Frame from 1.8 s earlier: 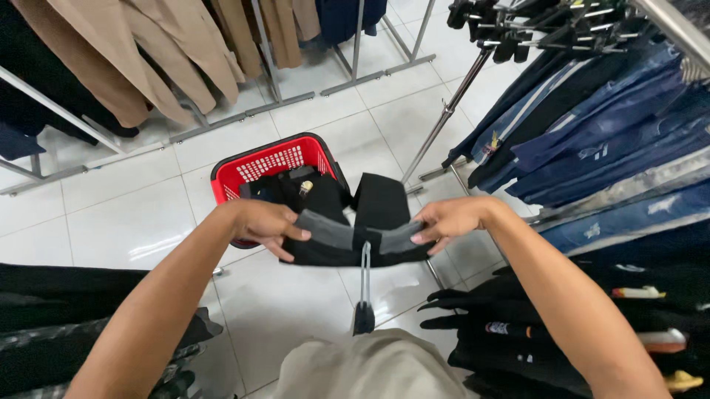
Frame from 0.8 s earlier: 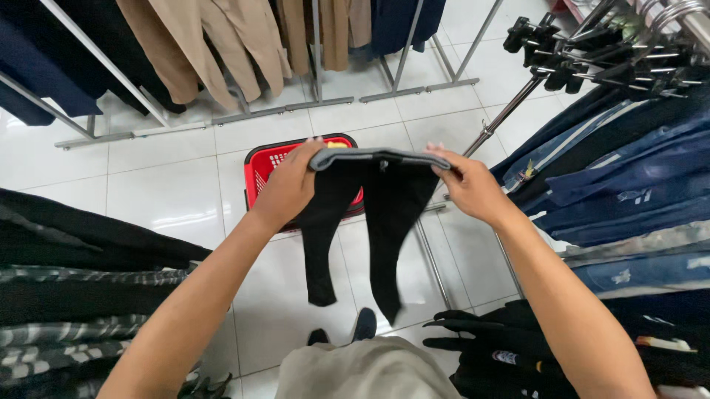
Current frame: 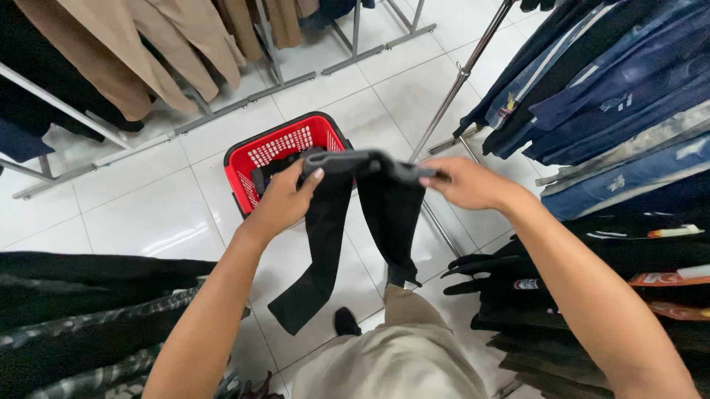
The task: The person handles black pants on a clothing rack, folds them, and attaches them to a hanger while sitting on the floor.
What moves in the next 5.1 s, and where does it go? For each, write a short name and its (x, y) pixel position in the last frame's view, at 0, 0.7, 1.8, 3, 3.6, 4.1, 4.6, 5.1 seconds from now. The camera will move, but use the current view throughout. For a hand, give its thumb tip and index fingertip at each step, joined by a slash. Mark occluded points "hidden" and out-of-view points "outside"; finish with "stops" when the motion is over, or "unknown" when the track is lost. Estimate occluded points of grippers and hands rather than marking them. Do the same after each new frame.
black pants with grey waistband: (368, 202) (455, 149) (498, 125) (476, 145) (394, 261) (383, 294) (402, 285) (390, 298)
metal hanger with black clips: hidden hidden outside (578, 74) (454, 243) (448, 269) (454, 271) (442, 279)
left hand: (323, 174)/(323, 171) (444, 135)/(443, 143) (487, 107)/(480, 117) (468, 125)/(470, 131) (384, 245)/(390, 240) (383, 273)/(383, 269) (396, 276)/(391, 273) (390, 280)/(386, 274)
right hand: (422, 181)/(415, 183) outside outside (537, 92)/(522, 64) (421, 241)/(426, 213) (417, 268)/(422, 245) (429, 265)/(437, 245) (412, 276)/(418, 255)

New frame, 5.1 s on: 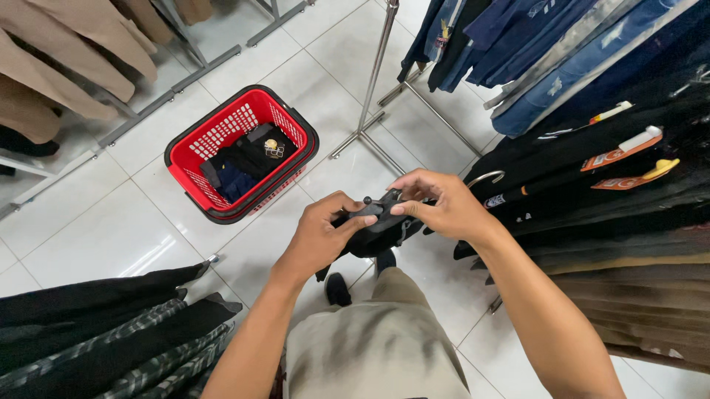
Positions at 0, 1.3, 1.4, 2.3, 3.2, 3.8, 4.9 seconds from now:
black pants with grey waistband: (374, 235) (348, 229) (339, 233) (318, 226) (387, 228) (394, 236) (381, 238)
metal hanger with black clips: (419, 203) (376, 201) (365, 203) (312, 187) (357, 208) (367, 213) (367, 214)
left hand: (370, 217)/(365, 214) (337, 219)/(337, 207) (322, 220)/(322, 206) (252, 218)/(254, 202) (383, 202)/(381, 178) (394, 199)/(395, 178) (398, 209)/(401, 188)
right hand: (390, 208)/(392, 186) (398, 192)/(384, 185) (385, 186)/(370, 183) (377, 188)/(372, 184) (401, 199)/(398, 196) (431, 211)/(424, 197) (419, 206)/(418, 197)

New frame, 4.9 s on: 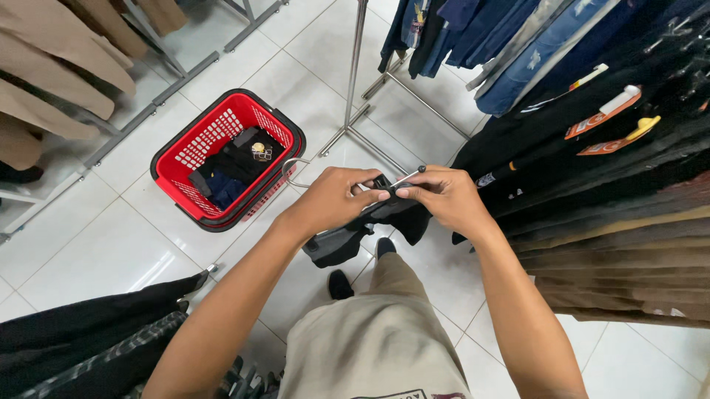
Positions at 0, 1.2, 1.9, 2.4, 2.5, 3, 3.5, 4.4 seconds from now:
black pants with grey waistband: (366, 227) (380, 223) (379, 209) (374, 203) (374, 202) (367, 197) (376, 176) (416, 1)
metal hanger with black clips: (349, 205) (364, 206) (387, 170) (382, 162) (382, 161) (378, 153) (409, 109) outside
left hand: (380, 196)/(381, 175) (405, 196)/(407, 180) (324, 187)/(292, 162) (324, 176)/(328, 168) (327, 178)/(328, 166) (318, 165)/(321, 151) (353, 108)/(338, 75) outside
right hand: (401, 191)/(400, 182) (416, 190)/(418, 182) (448, 171)/(445, 165) (446, 166)/(443, 163) (441, 165)/(438, 161) (437, 165)/(444, 153) (467, 120)/(481, 110) outside

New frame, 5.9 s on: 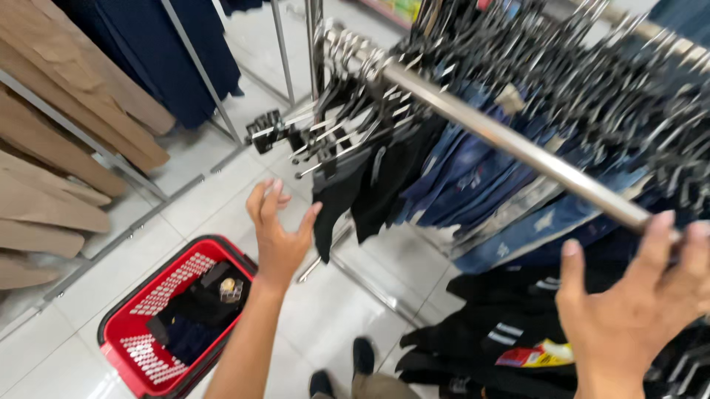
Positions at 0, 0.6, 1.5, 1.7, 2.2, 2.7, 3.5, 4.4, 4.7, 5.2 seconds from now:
black pants with grey waistband: (372, 186) (372, 186) (341, 241) (337, 252) (337, 256) (343, 248) (344, 253) (345, 242) (342, 240) (342, 232)
left hand: (315, 206)/(279, 185) (304, 378)/(303, 377) (331, 279)/(331, 276) (325, 289)/(327, 288) (327, 292)/(329, 297) (336, 295)/(333, 293) (319, 284)/(318, 284) (331, 281)/(330, 283) (327, 281)/(325, 282) (319, 277)/(317, 279)
right hand: (575, 246)/(667, 217) (360, 388)/(362, 380) (365, 311)/(362, 312) (367, 283)/(357, 278) (354, 286)/(354, 294) (355, 278)/(354, 269) (357, 280)/(358, 293) (352, 276)/(352, 283) (351, 276)/(350, 275) (369, 266)/(362, 271)

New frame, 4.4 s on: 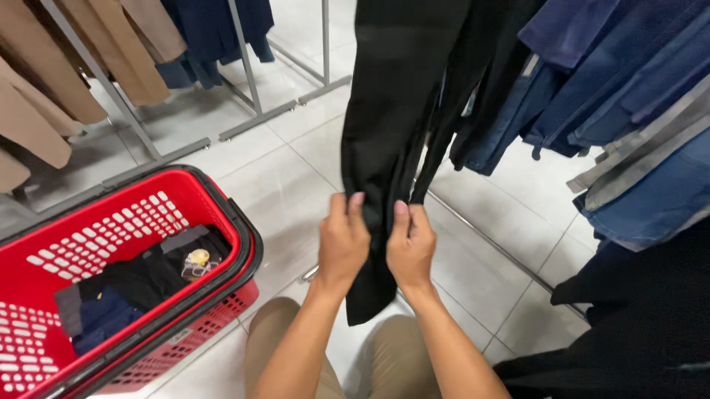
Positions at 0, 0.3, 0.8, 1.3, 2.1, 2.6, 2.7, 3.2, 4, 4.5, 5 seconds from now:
black pants with grey waistband: (399, 111) (392, 103) (392, 86) (396, 90) (410, 56) (403, 47) (403, 53) (420, 10) (420, 13) (410, 106) (400, 159)
left hand: (358, 199)/(355, 210) (351, 197)/(346, 206) (337, 167)/(332, 179) (336, 164)/(336, 175) (344, 84)/(341, 98) (341, 101)/(336, 109) (349, 100)/(346, 116) (356, 27)/(349, 44) (407, 62)/(382, 73) (356, 204)/(357, 202) (346, 261)/(344, 256)
right hand: (402, 206)/(398, 226) (399, 200)/(398, 201) (447, 163)/(428, 181) (427, 157)/(416, 185) (441, 87)/(431, 109) (459, 104)/(447, 128) (456, 101)/(441, 127) (489, 34)/(471, 58) (454, 41)/(452, 47) (384, 191)/(383, 197) (370, 264)/(368, 265)

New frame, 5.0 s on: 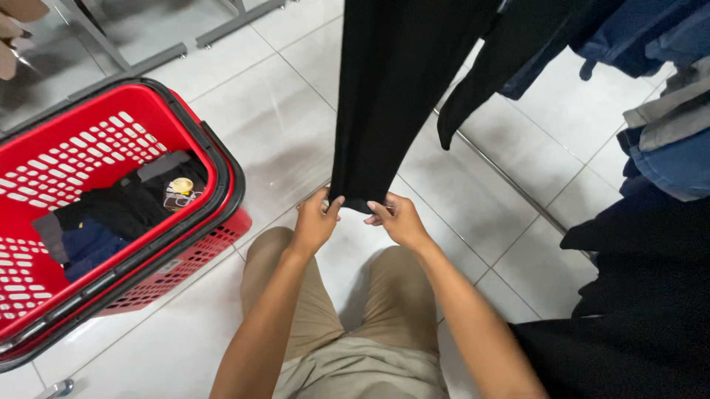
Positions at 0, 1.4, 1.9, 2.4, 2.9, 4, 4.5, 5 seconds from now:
black pants with grey waistband: (416, 72) (427, 114) (442, 104) (447, 75) (480, 7) outside outside outside
left hand: (343, 199)/(340, 194) (379, 199)/(377, 196) (378, 205)/(377, 218) (400, 184)/(391, 168) (435, 144)/(427, 164) (440, 94)/(437, 110) (442, 85)/(432, 84) (491, 15)/(463, 35)
right hand: (370, 204)/(368, 204) (459, 213)/(429, 203) (446, 219)/(431, 241) (475, 180)/(476, 164) (462, 160)/(451, 179) (535, 97)/(500, 121) (520, 108)/(535, 87) (664, 32)/(602, 85)

